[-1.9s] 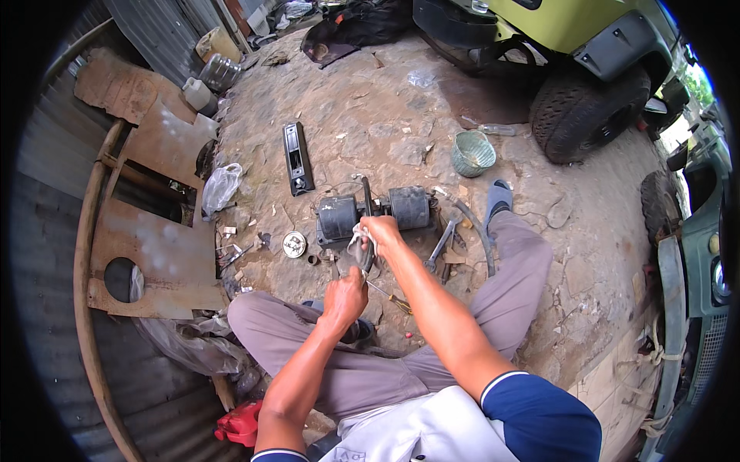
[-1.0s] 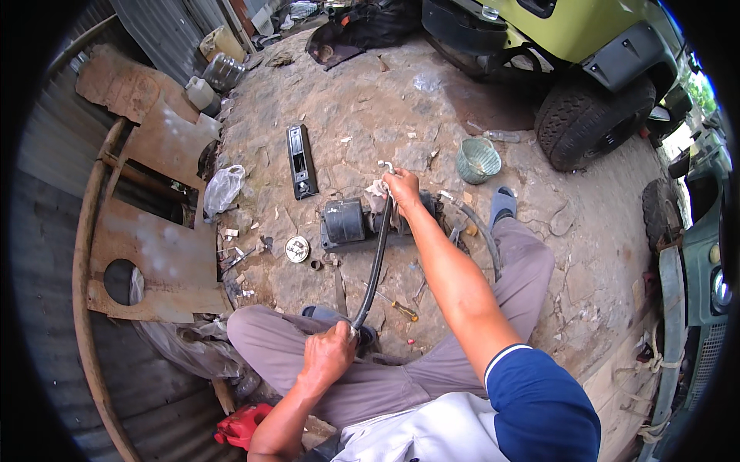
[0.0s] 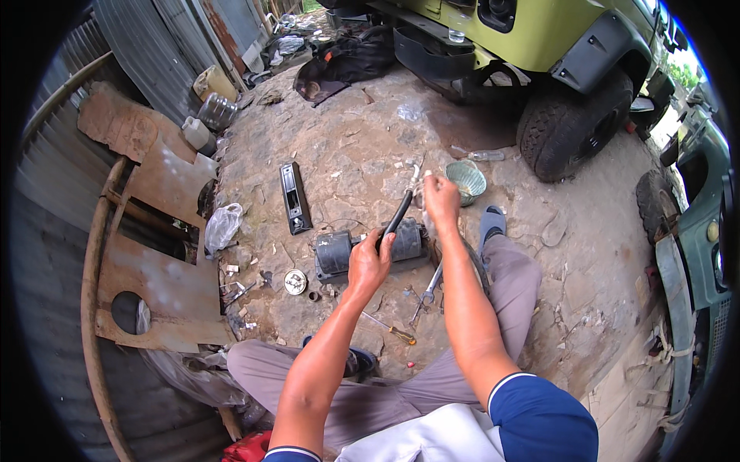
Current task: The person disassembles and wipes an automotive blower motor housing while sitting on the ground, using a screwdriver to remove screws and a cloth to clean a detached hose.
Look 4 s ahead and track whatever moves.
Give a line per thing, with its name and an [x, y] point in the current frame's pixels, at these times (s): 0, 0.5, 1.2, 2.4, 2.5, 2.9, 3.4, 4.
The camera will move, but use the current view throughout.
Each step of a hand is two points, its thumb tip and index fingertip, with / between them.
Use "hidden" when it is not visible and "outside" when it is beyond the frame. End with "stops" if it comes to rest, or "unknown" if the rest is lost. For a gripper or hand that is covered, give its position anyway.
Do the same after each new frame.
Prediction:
black rubber hose with metal fittings: [385, 237] [384, 246] [344, 236] [305, 264] [303, 264] [305, 245] [295, 256] [269, 223]
dirty pale cloth rag: [425, 206] [396, 203] [362, 268] [346, 297] [347, 293] [348, 287] [342, 279] [371, 310]
left hand: [392, 234]/[382, 234] [391, 217]/[396, 222] [324, 192]/[337, 193] [281, 244]/[300, 249] [276, 243]/[296, 248] [296, 224]/[320, 235] [282, 232]/[300, 241] [279, 221]/[293, 234]
right hand: [434, 171]/[429, 185] [402, 186]/[395, 193] [353, 257]/[353, 269] [360, 318]/[356, 303] [363, 316]/[356, 302] [348, 304]/[346, 286] [361, 318]/[356, 315] [373, 294]/[381, 292]

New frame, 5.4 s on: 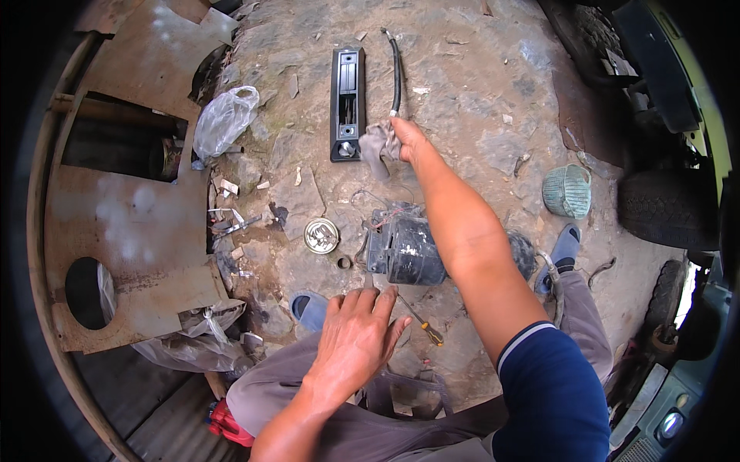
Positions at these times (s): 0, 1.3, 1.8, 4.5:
black rubber hose with metal fittings: [398, 75] [410, 108] stops
dirty pale cloth rag: [377, 148] [596, 244] [573, 201] [573, 201]
yellow-handled screwdriver: [427, 328] [427, 328] [427, 328] [504, 359]
black blower motor housing: [434, 248] [434, 248] [434, 248] [450, 236]
left hand: [407, 322]/[390, 290] [398, 326]/[388, 297] [411, 318]/[401, 289] [470, 282]/[467, 256]
right hand: [381, 120]/[372, 125] [616, 223]/[609, 225] [600, 203]/[597, 200] [494, 364]/[500, 351]

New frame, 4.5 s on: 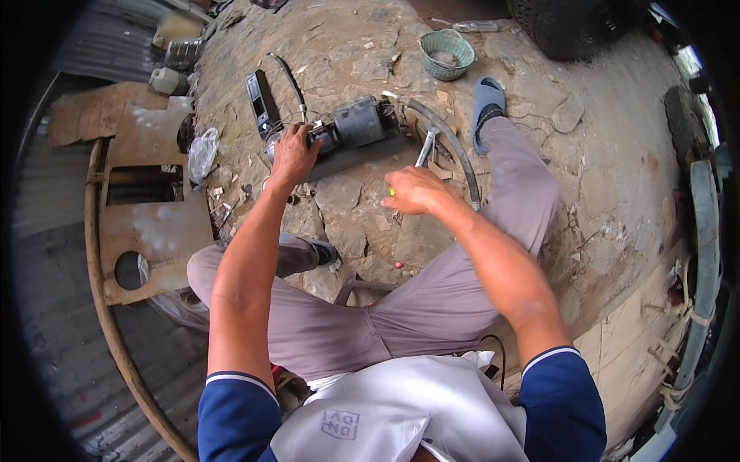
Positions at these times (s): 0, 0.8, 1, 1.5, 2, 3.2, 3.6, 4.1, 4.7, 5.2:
yellow-handled screwdriver: [392, 192] hidden hidden hidden [417, 70] [383, 83] [386, 87] [380, 87] [422, 124] [415, 138]
left hand: [320, 142]/[310, 128] [354, 147]/[348, 95] [355, 145]/[351, 96] [359, 146]/[350, 99] [313, 148]/[292, 112] [291, 177]/[277, 134] stops
right hand: [386, 202]/[398, 192] [368, 211]/[362, 213] [369, 211]/[364, 211] [371, 206]/[383, 199] [401, 83]/[423, 85] [378, 94]/[389, 90] [382, 99]/[393, 96] [377, 98]/[386, 95] [427, 135]/[439, 136] [420, 149]/[435, 151]

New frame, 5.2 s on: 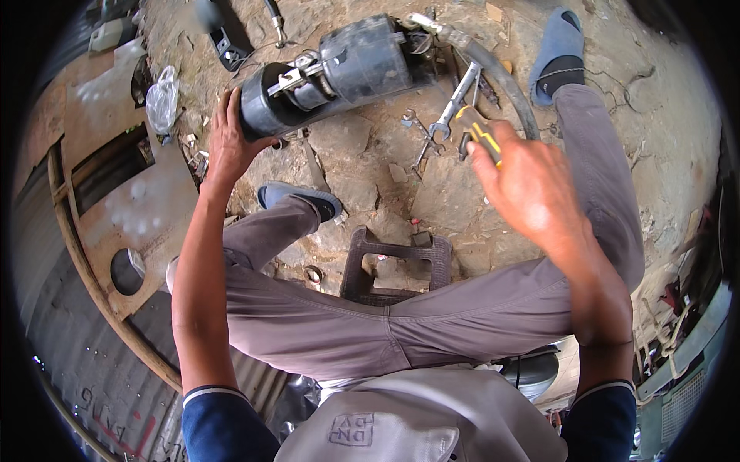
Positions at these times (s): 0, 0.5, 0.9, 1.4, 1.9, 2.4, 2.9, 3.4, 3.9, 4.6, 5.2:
yellow-handled screwdriver: [472, 125] [463, 119] [416, 151] [370, 184] [334, 170] [324, 145] [322, 82] [409, 73] [427, 1] [425, 10] [435, 8]
black blower motor housing: [316, 83] [316, 82] [317, 79] [316, 104] [313, 83] [313, 84] [310, 104] [323, 102] [345, 78] [341, 77] [329, 84]
left hand: [271, 138]/[236, 87] [270, 137]/[235, 87] [268, 137]/[231, 86] [366, 192]/[358, 174] [335, 185]/[321, 175] [328, 161]/[316, 156] [329, 105]/[312, 102] [377, 97]/[356, 46] [401, 44]/[376, 13] [395, 45]/[382, 16] [409, 47]/[374, 18]
right hand: [477, 149]/[498, 147] [470, 142]/[488, 145] [470, 157]/[493, 166] [384, 200]/[393, 176] [429, 97]/[417, 62] [432, 104]/[428, 85] [404, 40]/[429, 43] [430, 103]/[439, 87] [434, 27]/[438, 25] [434, 34]/[438, 30] [428, 23]/[445, 20]

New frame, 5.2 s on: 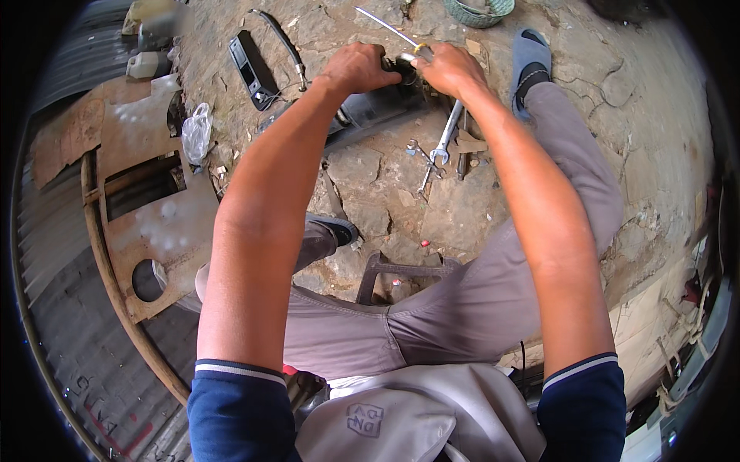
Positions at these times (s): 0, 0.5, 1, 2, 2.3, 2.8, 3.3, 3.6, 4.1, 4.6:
yellow-handled screwdriver: [420, 47] [425, 32] [379, 73] hidden hidden hidden hidden hidden hidden hidden
black blower motor housing: [345, 113] [332, 116] [336, 114] [335, 100] stops
left hand: [403, 80]/[376, 60] [306, 139]/[275, 107] [324, 135]/[285, 110] [335, 118]/[318, 83] stops
right hand: [415, 60]/[429, 56] [416, 49]/[438, 37] [378, 88]/[380, 67] [340, 112]/[351, 104] [335, 101]/[342, 90] [341, 107]/[349, 93] [337, 93]/[348, 82] [336, 94]/[349, 79] [337, 97]/[346, 84] [344, 99]/[347, 93]

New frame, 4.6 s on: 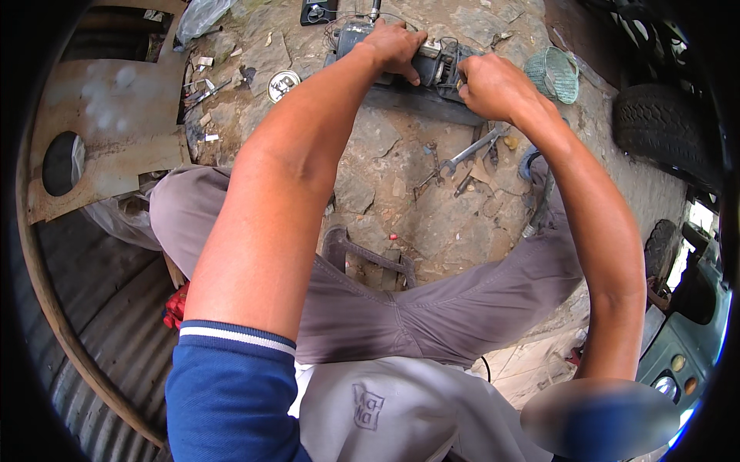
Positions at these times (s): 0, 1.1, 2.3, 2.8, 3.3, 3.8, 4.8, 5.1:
right hand: [473, 87]/[471, 82] [476, 81]/[480, 76] [459, 89]/[461, 82] [472, 72]/[487, 64] [480, 65]/[492, 65] [482, 65]/[496, 68] [479, 67]/[488, 64] [494, 66]/[490, 61]

